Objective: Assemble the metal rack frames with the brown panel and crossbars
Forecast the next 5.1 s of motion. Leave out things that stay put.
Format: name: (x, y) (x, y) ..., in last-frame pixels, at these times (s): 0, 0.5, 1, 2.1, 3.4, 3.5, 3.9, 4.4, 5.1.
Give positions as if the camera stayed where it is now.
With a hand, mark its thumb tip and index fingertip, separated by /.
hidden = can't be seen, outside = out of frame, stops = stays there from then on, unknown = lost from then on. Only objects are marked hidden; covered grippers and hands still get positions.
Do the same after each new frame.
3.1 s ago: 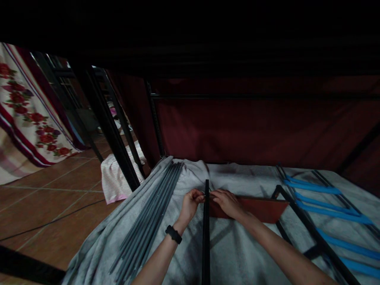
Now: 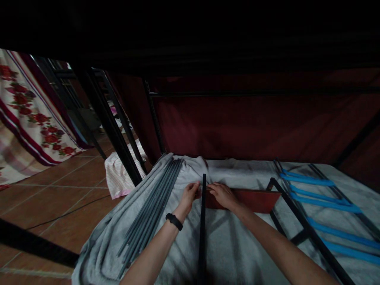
right hand: (212, 192)/(206, 187) (212, 191)/(206, 187) (211, 191)/(206, 188) (212, 191)/(206, 188) (212, 192)/(206, 187) (212, 192)/(206, 187) (218, 189)/(211, 181) (297, 186)/(292, 194) (283, 187)/(281, 193)

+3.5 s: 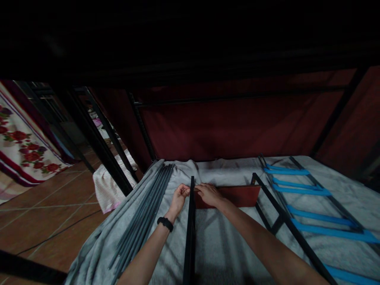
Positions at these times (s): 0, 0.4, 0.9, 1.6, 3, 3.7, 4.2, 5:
black metal rack with brown panels: (229, 197) (228, 196) (229, 196) (233, 194) (240, 190) stops
right hand: (200, 193)/(194, 190) (204, 190)/(198, 183) (274, 179)/(270, 186) (263, 181)/(262, 187) (271, 184)/(269, 186) (269, 186)/(267, 188) (267, 182)/(267, 187) (271, 184)/(266, 185)

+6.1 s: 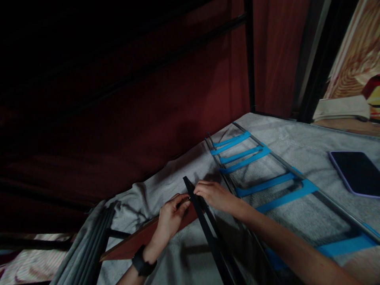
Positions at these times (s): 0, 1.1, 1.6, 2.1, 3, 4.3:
black metal rack with brown panels: (152, 234) (152, 233) (157, 228) (156, 228) (149, 237) (146, 243)
left hand: (189, 202)/(191, 198) (187, 204)/(189, 200) (188, 203)/(189, 199) (188, 203)/(188, 198) (187, 205)/(186, 192) (189, 207)/(194, 193)

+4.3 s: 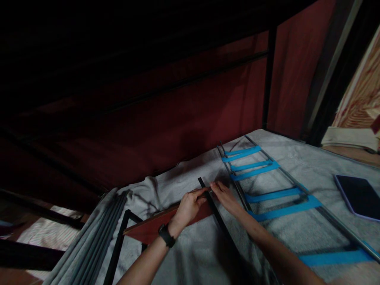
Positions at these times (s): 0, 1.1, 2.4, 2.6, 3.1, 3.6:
left hand: (206, 200)/(211, 188) (205, 200)/(210, 187) (205, 200)/(209, 187) (204, 200)/(209, 187) (204, 200)/(205, 184) (203, 200)/(205, 183)

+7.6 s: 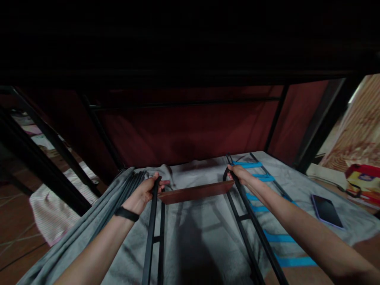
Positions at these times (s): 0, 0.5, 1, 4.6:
black metal rack with brown panels: (197, 195) (269, 239) hidden hidden
left hand: (160, 174)/(160, 177) (200, 132)/(204, 143) outside unknown

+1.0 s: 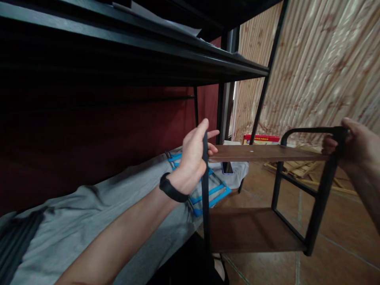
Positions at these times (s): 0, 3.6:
right hand: (345, 119)/(342, 135) (221, 185)/(221, 185)

